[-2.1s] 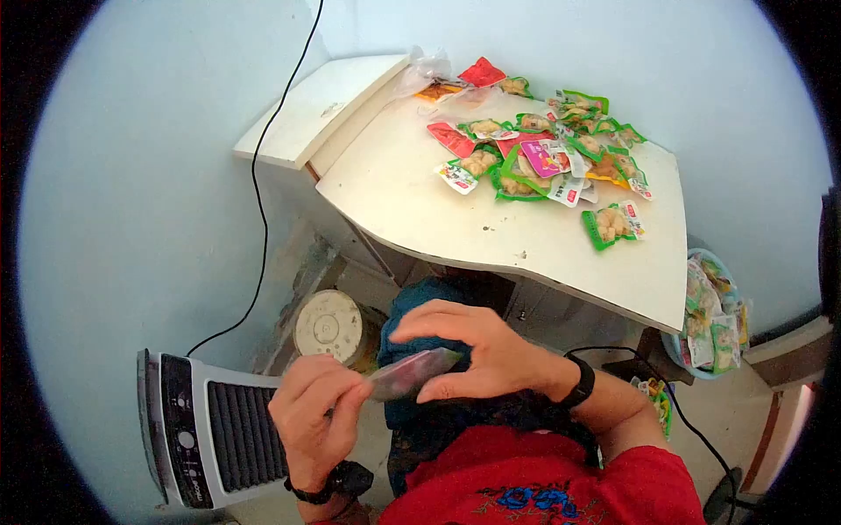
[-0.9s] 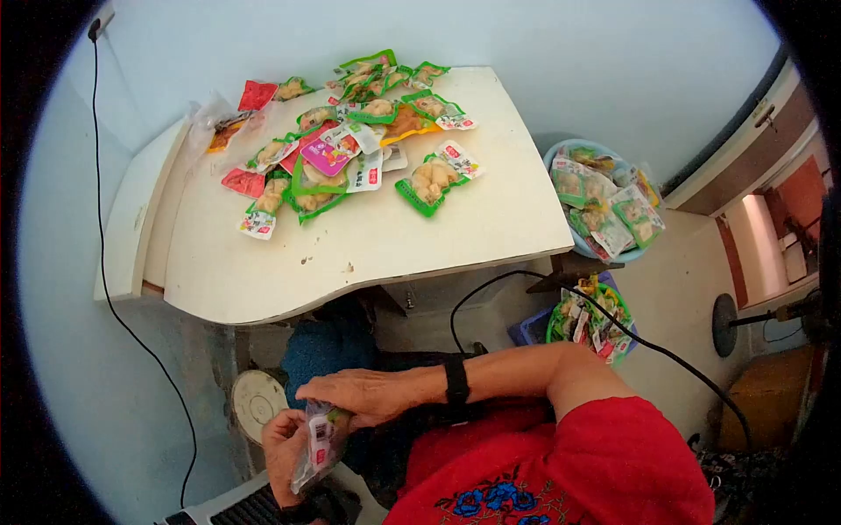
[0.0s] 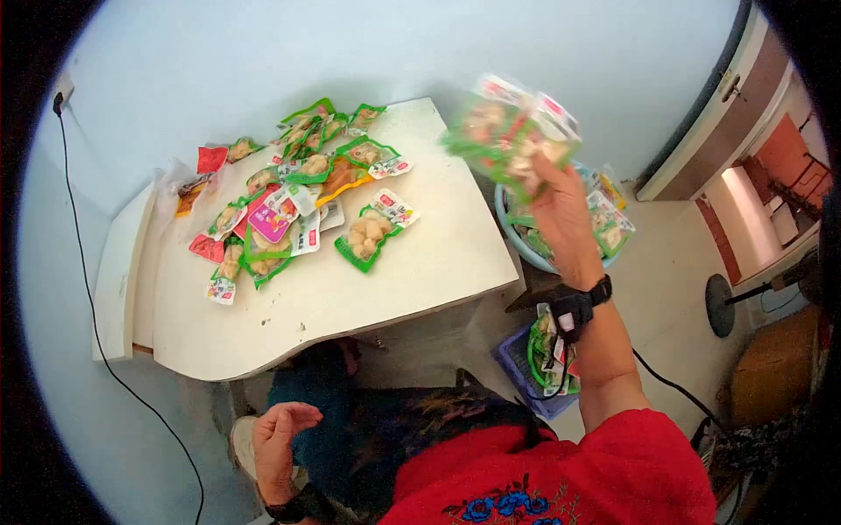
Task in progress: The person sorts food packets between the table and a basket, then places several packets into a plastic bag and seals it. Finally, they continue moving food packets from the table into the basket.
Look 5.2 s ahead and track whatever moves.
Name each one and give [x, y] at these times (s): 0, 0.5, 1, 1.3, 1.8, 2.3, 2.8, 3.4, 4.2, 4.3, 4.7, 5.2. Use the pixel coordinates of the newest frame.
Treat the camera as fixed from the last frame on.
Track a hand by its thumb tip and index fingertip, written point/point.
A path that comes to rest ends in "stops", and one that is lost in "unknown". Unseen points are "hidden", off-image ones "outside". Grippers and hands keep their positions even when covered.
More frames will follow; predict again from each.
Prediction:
clear bag filled with green snack packets: [513, 135] [606, 196] [591, 195] [585, 191] [588, 195] stops
clear zip bag with red seal line: [196, 214] [196, 214] [196, 214] [196, 214] [196, 214] [196, 214] [156, 178] [204, 327] [220, 357] [222, 360] [264, 402] [205, 360]
left hand: [283, 406]/[307, 411] [293, 397]/[314, 405] [287, 384]/[305, 390] [238, 364]/[259, 371] [187, 325]/[196, 324] [187, 327]/[193, 325] [184, 326]/[193, 325] [190, 397]/[194, 388] [219, 435]/[235, 398] [219, 423]/[231, 412] [211, 418]/[221, 415] [157, 398]/[164, 395]
right hand: [540, 154]/[535, 137] [608, 192]/[600, 188] [561, 211]/[575, 204] [565, 211]/[575, 201] [371, 171]/[364, 152] [189, 240]/[185, 221] [160, 144]/[156, 150] [205, 278]/[197, 286] [245, 298]/[230, 301] [257, 293]/[239, 315] [265, 358]/[268, 366] [223, 314]/[234, 316]

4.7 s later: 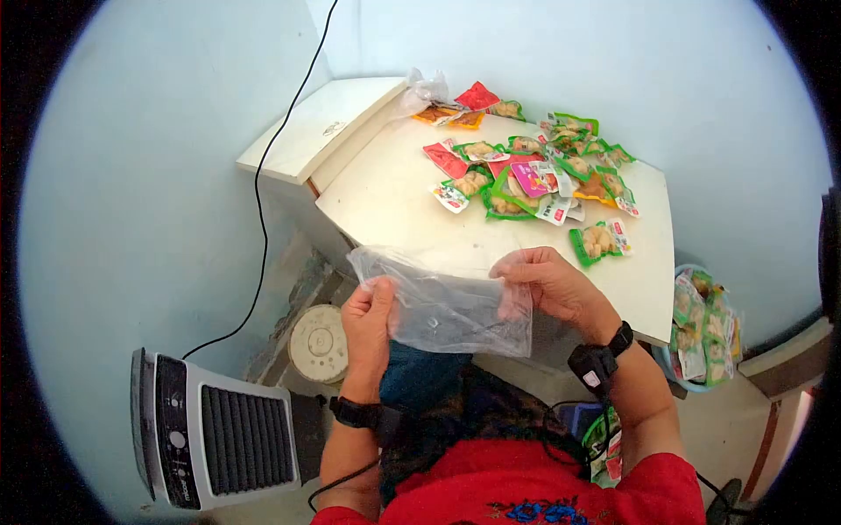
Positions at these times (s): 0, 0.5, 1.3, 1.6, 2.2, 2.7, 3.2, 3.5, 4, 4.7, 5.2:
clear zip bag with red seal line: [444, 304] [403, 238] [396, 179] [390, 178] [384, 174] [390, 176] [383, 173] stops
green and white snack packet: [463, 186] [463, 186] [463, 186] [463, 186] [463, 186] [463, 186] [463, 186] [450, 194] [465, 226] [478, 243] [484, 221]
left hand: [381, 282]/[390, 286] [324, 230]/[330, 233] [426, 205]/[419, 201] [412, 195]/[409, 195] [395, 187]/[390, 184] [397, 192]/[398, 181] [394, 205]/[398, 172] [389, 205]/[385, 170] [393, 198]/[386, 171] [394, 203]/[392, 172] [396, 206]/[393, 171]
right hand: [506, 269]/[496, 278] [472, 215]/[477, 223] [435, 175]/[433, 189] [425, 182]/[426, 194] [419, 196]/[422, 184] [424, 203]/[408, 172] [453, 179]/[441, 166] [435, 200]/[439, 184] [479, 223]/[473, 224] [464, 251]/[496, 222] [474, 223]/[478, 212]

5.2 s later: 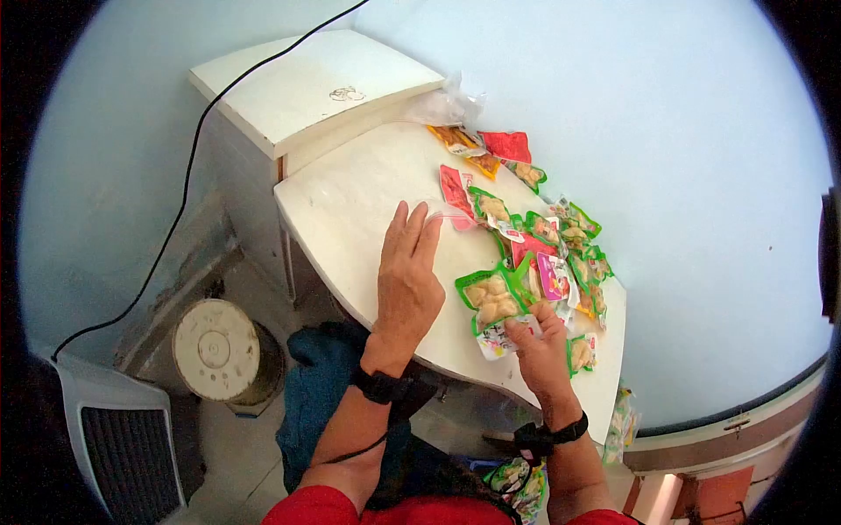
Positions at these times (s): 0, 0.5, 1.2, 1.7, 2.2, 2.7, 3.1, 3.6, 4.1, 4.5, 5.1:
clear zip bag with red seal line: [388, 197] [409, 202] [423, 217] stops
green and white snack packet: [495, 308] [477, 252] [406, 219] [389, 217] stops
purple and white snack packet: [556, 278] [556, 278] [556, 278] [556, 278] [552, 277] [564, 294] [514, 315] [526, 323] [484, 293] [439, 220] [430, 214]
left hand: [415, 262]/[434, 215] [444, 274]/[464, 224] [455, 291]/[490, 244] [441, 282]/[476, 236] [438, 275]/[473, 237] [440, 272]/[472, 238] [439, 275]/[472, 241] [435, 278]/[475, 240] [446, 277]/[486, 248] [455, 277]/[486, 249] [454, 275]/[481, 250]
right hand: [505, 322]/[509, 307] [484, 266]/[487, 238] [427, 275]/[422, 248] [424, 262]/[416, 244] [557, 299]/[564, 277] [565, 290]/[560, 282] [532, 339]/[542, 321] [543, 341]/[540, 325] [504, 299]/[493, 280] [470, 241]/[455, 224] [457, 224]/[446, 204]

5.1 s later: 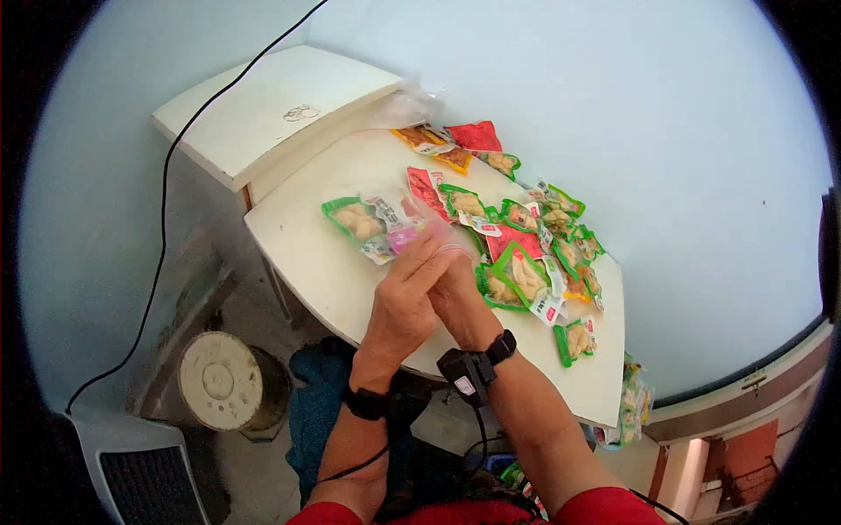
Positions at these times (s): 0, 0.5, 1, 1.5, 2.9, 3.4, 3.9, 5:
clear zip bag with red seal line: [390, 223] [396, 224] [407, 228] [400, 226] [386, 226] [387, 230] [385, 227] [376, 225]
green and white snack packet: [359, 224] [368, 227] [378, 226] [372, 226] [352, 225] [338, 214] hidden hidden
purple and white snack packet: [399, 220] [410, 220] [422, 223] [416, 218] [393, 212] hidden hidden [403, 212]
yellow-orange snack packet: [577, 289] [577, 289] [577, 289] [574, 288] [434, 267] [378, 229] [359, 225] [355, 221]
left hand: [425, 281]/[449, 251] [410, 288]/[451, 251] [419, 284]/[457, 264] [413, 282]/[451, 255] [439, 281]/[455, 251] [448, 288]/[454, 257] [441, 287]/[446, 262] [427, 284]/[434, 258]
right hand: [426, 227]/[412, 208] [514, 283]/[504, 267] [592, 306]/[592, 297] [577, 294]/[574, 279] [464, 270]/[449, 251] [422, 257]/[410, 237] [403, 271]/[408, 235] [456, 220]/[446, 206]

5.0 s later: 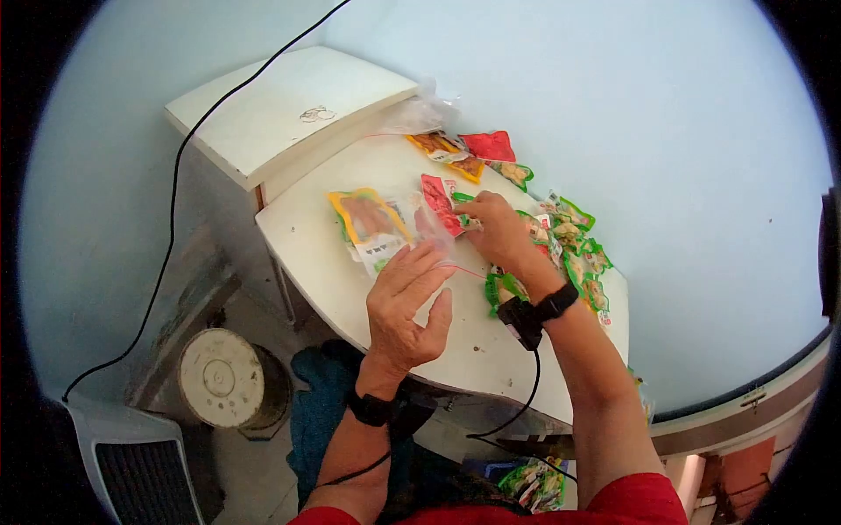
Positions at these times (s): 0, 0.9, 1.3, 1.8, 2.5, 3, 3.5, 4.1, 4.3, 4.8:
clear zip bag with red seal line: [392, 232] [394, 234] [397, 237] [389, 232] [397, 232] [393, 233] [398, 231] [424, 249] [426, 253] [444, 274]
yellow-orange snack packet: [371, 227] [373, 230] [378, 232] [370, 226] [371, 226] [366, 225] [370, 225] [391, 237] [397, 241] [415, 265]
long red snack packet: [443, 205] [524, 216] [521, 344] [469, 318] [416, 237] [409, 220] [410, 216] [418, 228] [420, 230] [431, 250]
left hand: [441, 293]/[449, 268] [432, 290]/[450, 262] [429, 290]/[456, 257] [425, 288]/[443, 253] [466, 305]/[468, 268] [462, 303]/[467, 265] [455, 293]/[460, 271] [410, 338]/[422, 314] [398, 335]/[405, 317] [372, 340]/[381, 327]
right hand: [469, 229]/[459, 215] [568, 251]/[567, 242] [565, 384]/[562, 377] [515, 354]/[511, 345] [455, 298]/[458, 285] [425, 279]/[421, 250] [471, 296]/[475, 278] [491, 281]/[482, 262] [498, 286]/[489, 278] [498, 300]/[497, 291]

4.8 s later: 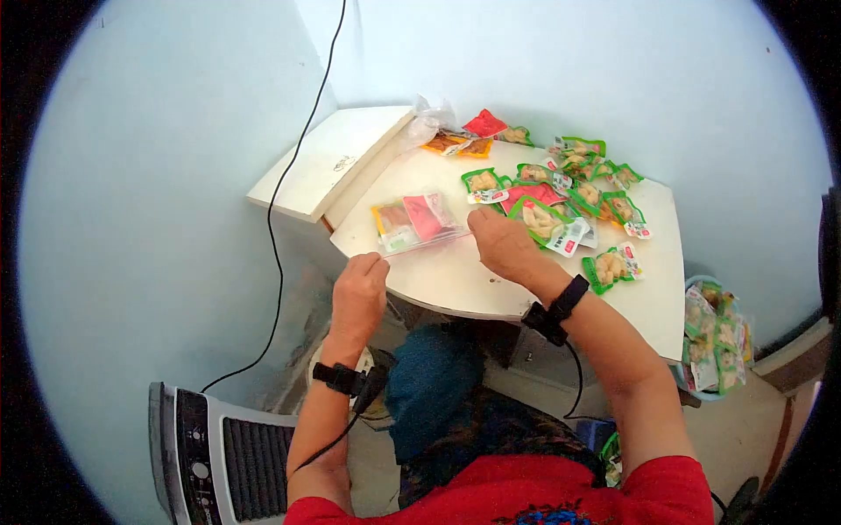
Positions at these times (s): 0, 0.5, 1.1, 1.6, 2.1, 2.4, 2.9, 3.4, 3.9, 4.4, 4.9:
clear zip bag with red seal line: [420, 226] [392, 322] [417, 400] [432, 403] [435, 408] [437, 408] [434, 409] [427, 415] [434, 420] [422, 418] [419, 394]
yellow-orange snack packet: [394, 224] [395, 361] [417, 427] [430, 435] [435, 431] [435, 432] [428, 431] [427, 436] [430, 441] hidden hidden
long red snack packet: [427, 217] [427, 322] [444, 393] [446, 398] [447, 398] [444, 400] [454, 399] [452, 405] [448, 413] [441, 398] [435, 384]
left hand: [381, 275]/[384, 266] [296, 320]/[297, 315] [340, 392]/[344, 387] [425, 394]/[407, 369] [422, 388]/[417, 386] [423, 390]/[418, 390] [368, 406]/[362, 404] [354, 409]/[344, 417] [412, 413]/[395, 395] [400, 426]/[387, 425] [387, 396]/[377, 396]
right hand: [482, 235]/[478, 228] [452, 256]/[462, 252] [460, 346]/[461, 348] [458, 359]/[459, 359] [456, 372]/[459, 370] [449, 379]/[452, 375] [451, 375]/[455, 376] [445, 380]/[448, 379] [438, 393]/[443, 395] [432, 423]/[433, 417] [438, 411]/[416, 383]

